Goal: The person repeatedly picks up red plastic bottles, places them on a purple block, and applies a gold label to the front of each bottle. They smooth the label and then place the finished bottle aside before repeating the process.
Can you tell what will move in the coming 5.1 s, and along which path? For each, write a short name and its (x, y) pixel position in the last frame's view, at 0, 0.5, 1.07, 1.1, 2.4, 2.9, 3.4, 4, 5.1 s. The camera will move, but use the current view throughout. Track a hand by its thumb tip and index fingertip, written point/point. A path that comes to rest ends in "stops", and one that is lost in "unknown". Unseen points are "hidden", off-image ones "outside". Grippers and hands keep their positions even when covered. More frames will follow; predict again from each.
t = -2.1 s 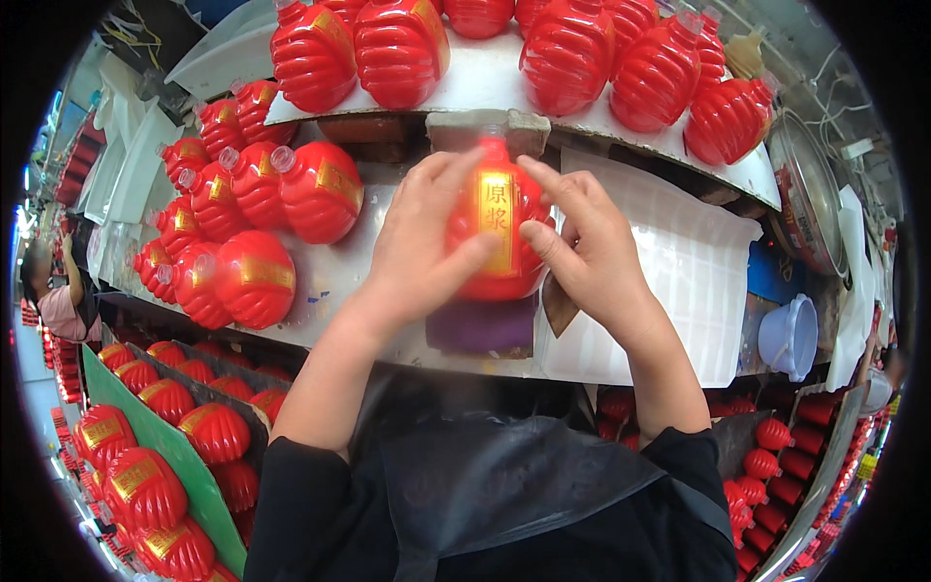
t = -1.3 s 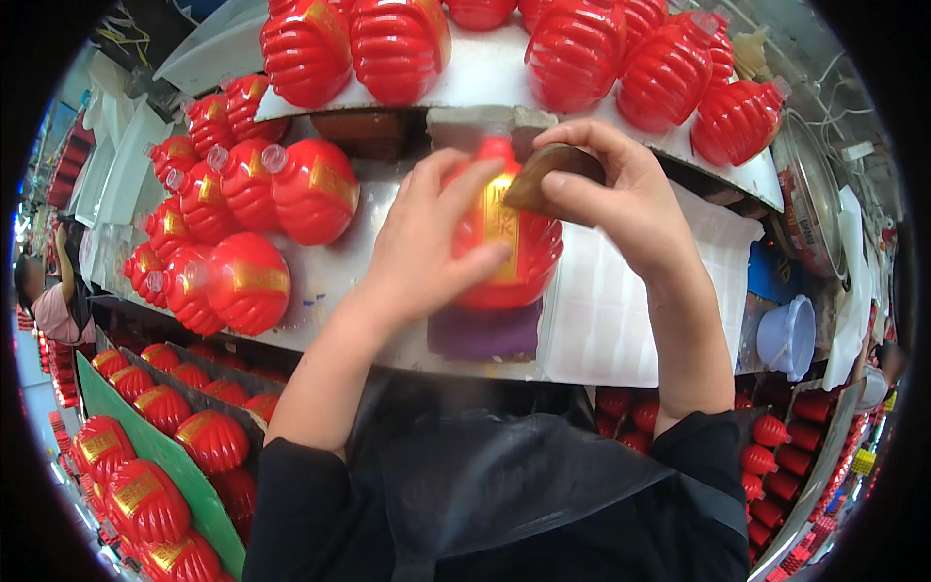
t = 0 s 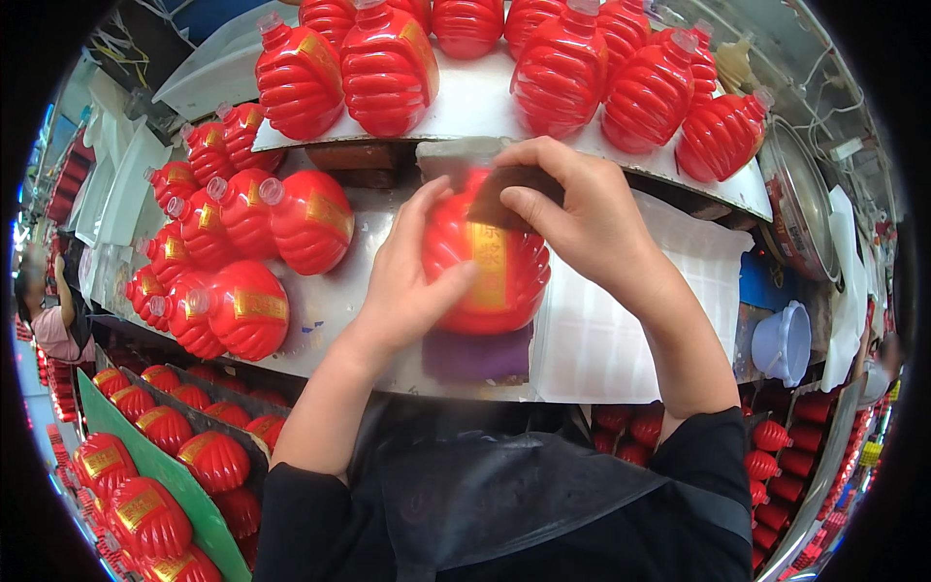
red bottle with gold label: (486, 259) (485, 263) (484, 267) (484, 269) (486, 248) (488, 250) (484, 256) (490, 278) (485, 292)
brown flat scraper: (509, 199) (510, 195) (526, 324) (526, 295) (467, 329) (492, 343) (512, 279) (529, 207) (537, 296)
left hand: (476, 264)/(440, 177) (493, 240)/(465, 151) (469, 195)/(467, 156) (466, 198)/(464, 157) (445, 182)/(457, 185) (469, 270)/(432, 214) (434, 236)/(432, 199) (454, 232)/(459, 192) (500, 243)/(495, 205)
right hand: (515, 187)/(511, 155) (515, 181)/(510, 146) (515, 329)/(503, 315) (524, 301)/(518, 280) (486, 350)/(473, 346) (519, 352)/(513, 351) (520, 279)/(513, 248) (524, 209)/(519, 167) (547, 305)/(544, 310)

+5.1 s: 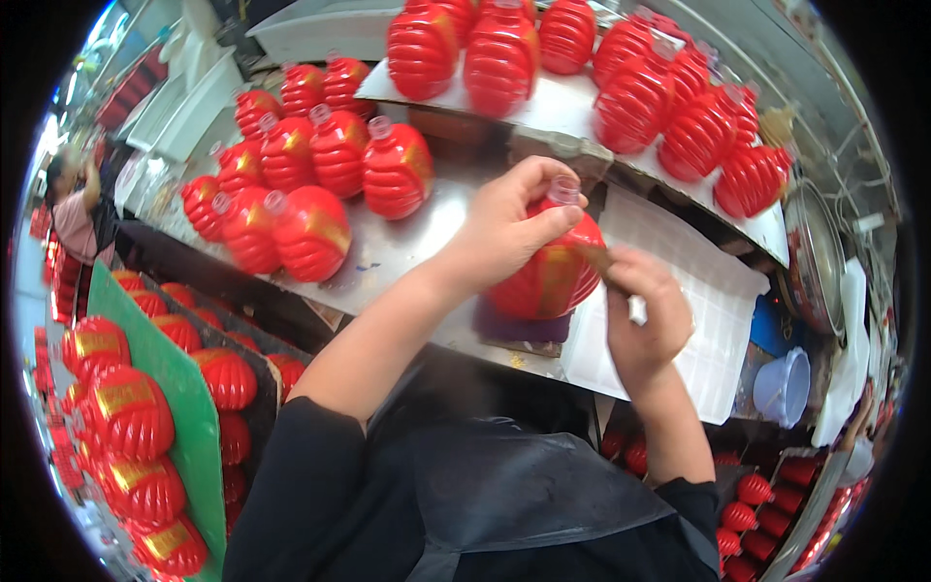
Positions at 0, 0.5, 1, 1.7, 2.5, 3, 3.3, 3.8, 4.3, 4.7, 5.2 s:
red bottle with gold label: (544, 262) (438, 264) (374, 259) stops
brown flat scraper: (596, 260) (645, 347) hidden hidden (712, 389) (585, 307) (621, 356) (614, 387) (607, 414) (612, 424) (614, 423)
plain red ribbed bottle: hidden hidden hidden outside (626, 356) (539, 236) (545, 234) stops
left hand: (573, 214)/(573, 185) (399, 209)/(398, 187) (304, 196)/(297, 182) (555, 160)/(570, 139) (607, 398)/(638, 276) (539, 231)/(512, 179) (536, 225)/(507, 181) (527, 269)/(482, 206) (569, 368)/(581, 334) (596, 353)/(585, 331) (592, 347)/(594, 343)
right hand: (600, 274)/(603, 269) (659, 344)/(659, 321) (687, 554)/(690, 556) outside (700, 313)/(701, 301) (570, 229)/(580, 206) (617, 298)/(616, 277) (589, 386)/(600, 380) (608, 375)/(610, 370) stops

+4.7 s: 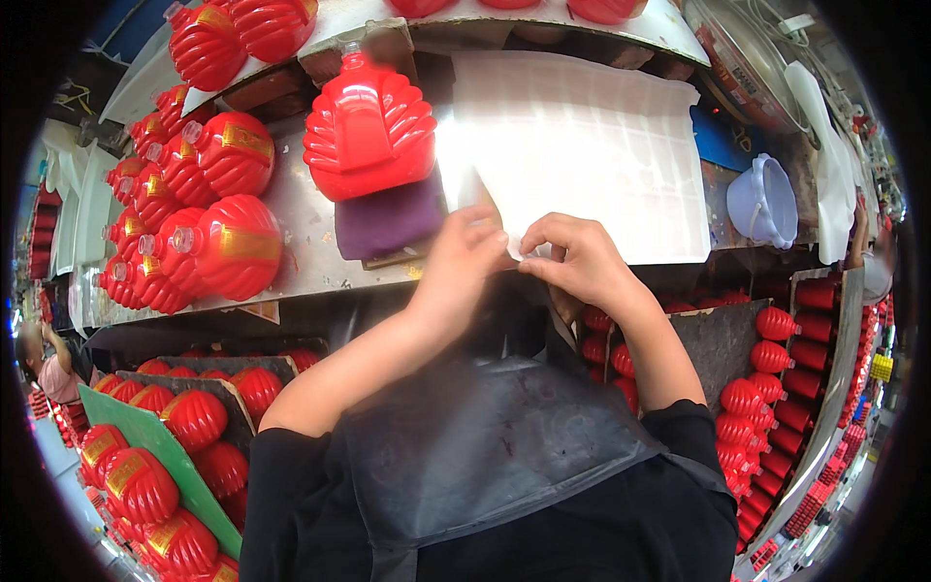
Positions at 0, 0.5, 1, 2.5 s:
brown flat scraper: (563, 303) (565, 301) (593, 235) (593, 174)
left hand: (502, 230)/(489, 211) (497, 225)/(503, 220) (487, 229)/(491, 228) (506, 240)/(508, 231)
right hand: (528, 261)/(530, 249) (531, 255)/(530, 245) (576, 180)/(569, 186) (572, 121)/(580, 126)

